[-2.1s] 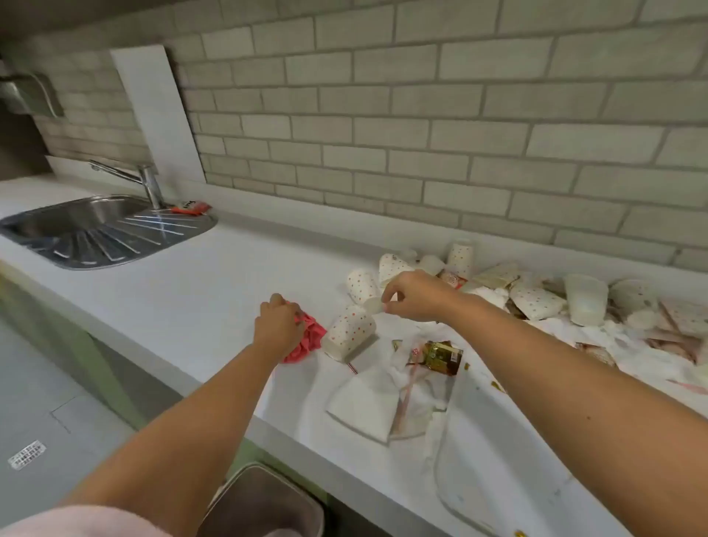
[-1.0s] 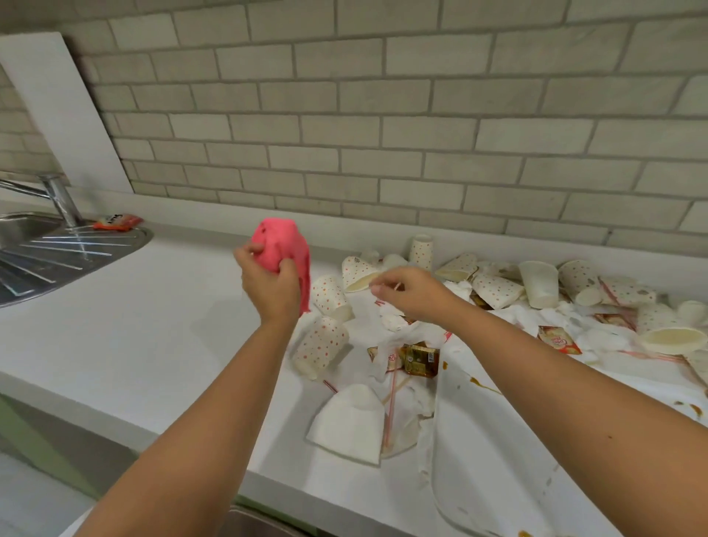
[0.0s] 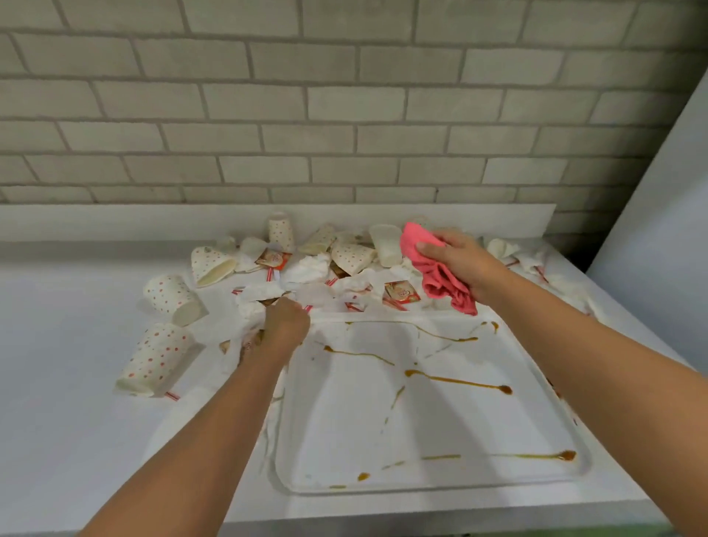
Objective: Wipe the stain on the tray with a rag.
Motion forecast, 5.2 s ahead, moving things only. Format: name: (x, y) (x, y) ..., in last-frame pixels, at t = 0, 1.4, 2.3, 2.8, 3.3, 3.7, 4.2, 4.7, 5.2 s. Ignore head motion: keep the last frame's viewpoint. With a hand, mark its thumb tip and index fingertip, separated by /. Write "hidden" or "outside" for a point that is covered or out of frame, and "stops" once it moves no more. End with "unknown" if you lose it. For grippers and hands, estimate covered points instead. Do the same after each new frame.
pink rag: (438, 269) (420, 350) (399, 348) (393, 349) (378, 344) (340, 345) (340, 344) (368, 341) (374, 363)
white plastic tray: (420, 399) (419, 398) (417, 391) (416, 389) (416, 390) (417, 386) (416, 385) stops
left hand: (299, 309)/(300, 312) (297, 322)/(303, 337) (297, 322)/(307, 324) (297, 322)/(309, 324) (297, 321)/(308, 319) (295, 316)/(307, 333) (293, 314)/(304, 335) stops
right hand: (418, 248)/(416, 241) (398, 330)/(391, 328) (382, 316)/(391, 321) (371, 318)/(376, 319) (355, 323)/(354, 324) (323, 333)/(313, 323) (323, 332)/(304, 322) (347, 330)/(333, 324) (350, 351)/(333, 347)

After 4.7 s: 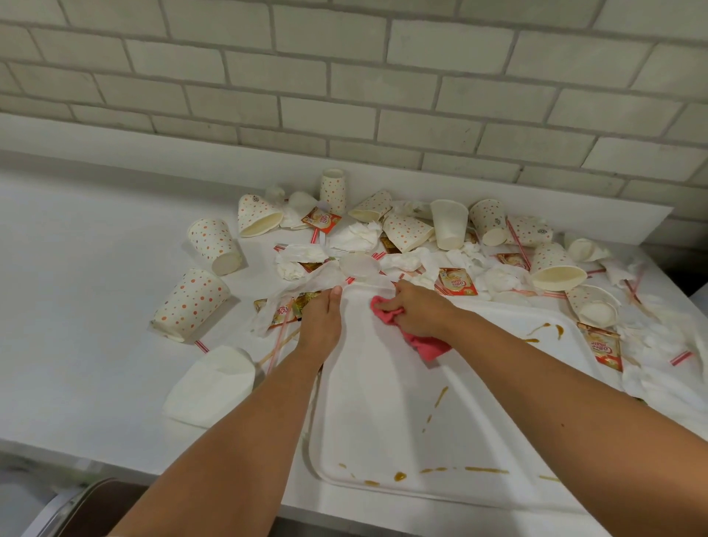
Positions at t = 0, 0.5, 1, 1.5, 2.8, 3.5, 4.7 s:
pink rag: (409, 330) (413, 356) (381, 348) (394, 367) (418, 475) (459, 420) (424, 358)
left hand: (335, 284)/(339, 312) (333, 289)/(337, 311) (332, 291)/(341, 311) (335, 290)/(340, 309) (333, 292)/(338, 314) (335, 294)/(338, 316) (459, 323)/(425, 304)
right hand: (389, 313)/(374, 303) (389, 338)/(370, 328) (357, 325)/(334, 318) (367, 343)/(342, 331) (384, 469)/(360, 479) (416, 391)/(397, 385) (569, 335)/(560, 327)

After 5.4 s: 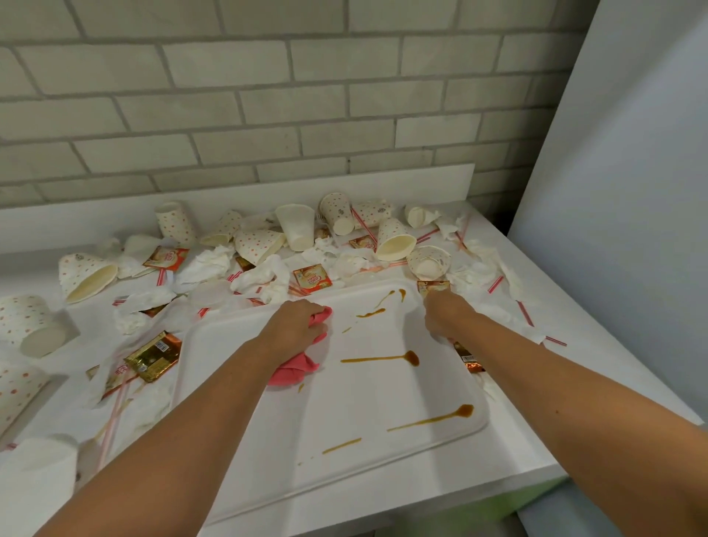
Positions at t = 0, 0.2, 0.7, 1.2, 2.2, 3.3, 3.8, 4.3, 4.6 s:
pink rag: (297, 354) (295, 345) (319, 333) (355, 332) (380, 327) (332, 341) (323, 367) (289, 388) (284, 385)
left hand: (324, 324)/(328, 305) (322, 318)/(329, 303) (346, 312)/(355, 298) (374, 305)/(385, 293) (393, 295)/(413, 291) (353, 320)/(373, 311) (349, 347)/(371, 338) (320, 362)/(343, 354) (308, 349)/(332, 339)

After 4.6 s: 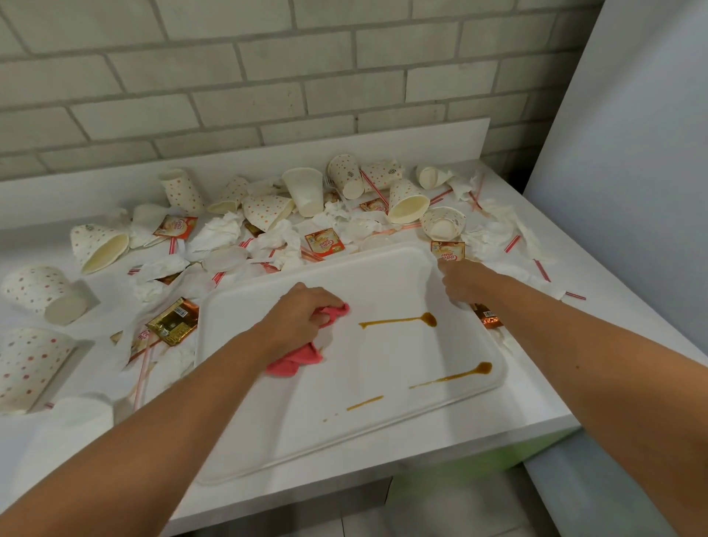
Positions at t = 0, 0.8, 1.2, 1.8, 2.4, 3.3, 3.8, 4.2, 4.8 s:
pink rag: (303, 347) (341, 347) (337, 344) (344, 341) (351, 332) (383, 326) (355, 325) (409, 364) (416, 372)
white plastic tray: (336, 348) (333, 345) (330, 342) (328, 341) (327, 341) (328, 340) (325, 339) stops
left hand: (324, 312)/(347, 301) (369, 314)/(388, 304) (362, 308)/(384, 299) (372, 309)/(392, 301) (382, 307)/(404, 300) (406, 296)/(432, 291) (383, 298)/(402, 292) (449, 339)/(474, 337) (459, 362)/(492, 370)

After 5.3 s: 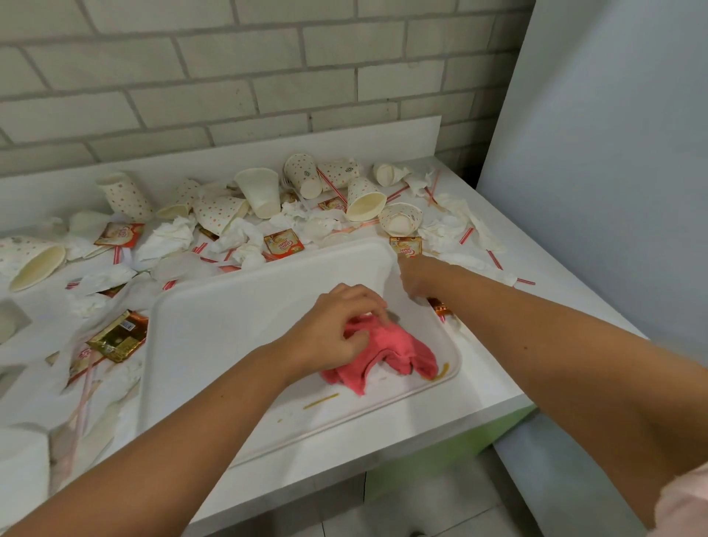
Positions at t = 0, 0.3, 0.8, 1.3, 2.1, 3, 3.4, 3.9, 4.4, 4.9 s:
pink rag: (382, 350) (373, 349) (368, 355) (368, 356) (301, 399) (323, 406) (436, 338) (450, 390) (438, 369) (363, 410)
white plastic tray: (288, 345) (286, 347) (286, 347) (287, 343) (289, 347) (287, 349) (281, 347) (280, 343) (271, 346) (277, 342)
left hand: (364, 332)/(387, 324) (290, 312)/(305, 307) (155, 357)/(172, 331) (143, 344)/(158, 351) (142, 337)/(159, 346) (135, 337)/(153, 349) (128, 333)/(146, 341) (120, 332)/(138, 341) (109, 337)/(131, 345) (107, 337)/(124, 339)
right hand: (410, 283)/(407, 264) (368, 294)/(363, 293) (366, 361)/(355, 332) (367, 361)/(353, 336) (288, 409)/(273, 390) (312, 422)/(295, 413) (429, 343)/(430, 353) (428, 386)/(435, 392) (425, 363)/(424, 351) (341, 422)/(345, 399)

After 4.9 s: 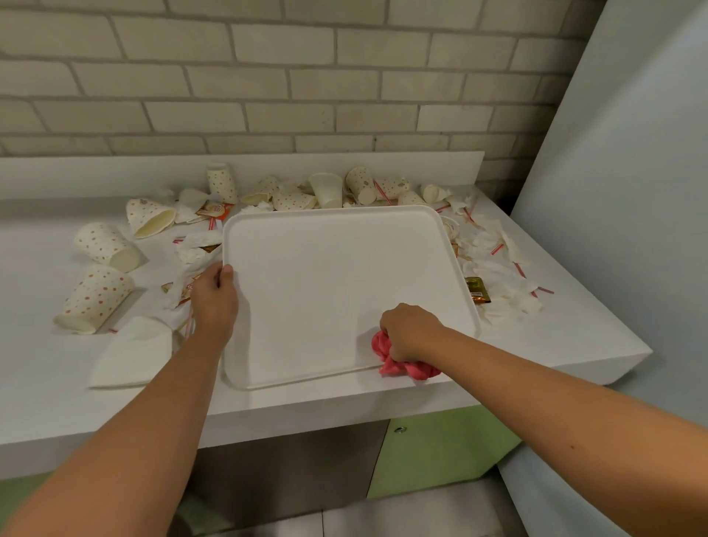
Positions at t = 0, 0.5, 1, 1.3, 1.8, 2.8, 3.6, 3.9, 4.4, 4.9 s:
pink rag: (400, 358) (329, 353) (295, 348) (296, 350) (269, 304) (260, 182) (400, 199) (447, 214) (474, 244) (479, 311)
white plastic tray: (343, 292) (342, 286) (344, 283) (346, 284) (348, 269) (362, 253) (373, 258) (371, 261) (375, 260) (369, 268)
left hand: (225, 267)/(235, 272) (218, 265)/(232, 271) (218, 265)/(227, 278) (222, 262)/(237, 267) (220, 246)/(239, 245) (233, 197)/(264, 202) (264, 197)/(281, 201) (265, 200)/(279, 200) (267, 202)/(282, 201) (261, 208)/(273, 203)
right hand: (384, 360)/(388, 345) (323, 339)/(316, 329) (270, 354)/(261, 347) (280, 365)/(253, 366) (245, 316)/(230, 292) (243, 184)/(240, 150) (396, 192)/(397, 174) (439, 204)/(453, 197) (457, 235)/(465, 237) (465, 295)/(465, 310)

